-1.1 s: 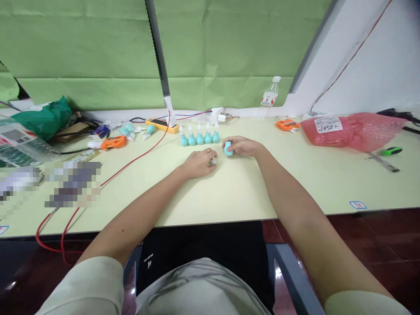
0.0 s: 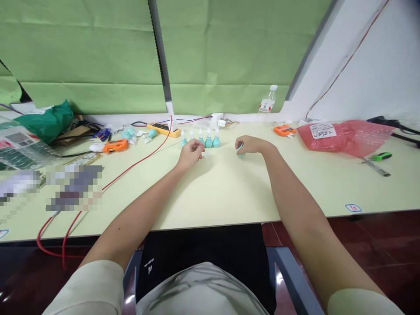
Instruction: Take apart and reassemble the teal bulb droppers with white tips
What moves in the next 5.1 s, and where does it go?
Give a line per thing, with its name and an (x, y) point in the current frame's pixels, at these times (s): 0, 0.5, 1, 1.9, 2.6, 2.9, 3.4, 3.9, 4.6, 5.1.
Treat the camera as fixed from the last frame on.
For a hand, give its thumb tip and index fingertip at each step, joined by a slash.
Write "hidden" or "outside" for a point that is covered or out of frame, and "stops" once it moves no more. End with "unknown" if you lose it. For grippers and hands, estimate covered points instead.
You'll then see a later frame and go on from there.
translucent white dropper tip: (202, 154) (204, 153) (206, 149) (205, 158) (207, 162) (208, 159) (208, 158) (207, 158) (209, 160) (210, 161)
small white dropper collar: (203, 155) (205, 156) (208, 150) (208, 159) (210, 162) (211, 159) (211, 156) (221, 148) stops
left hand: (203, 147)/(203, 147) (207, 148)/(206, 148) (209, 145)/(208, 148) (205, 161)/(208, 152) (203, 166)/(207, 163) (207, 161)/(209, 159) (208, 158)/(209, 159) (201, 161)/(204, 162) (204, 164)/(207, 163) (205, 164)/(209, 163)
right hand: (239, 155)/(238, 150) (232, 143)/(237, 143) (207, 154)/(209, 151) (208, 161)/(208, 165) (211, 166)/(209, 169) (211, 161)/(212, 166) (210, 159)/(211, 162) (219, 151)/(222, 154) stops

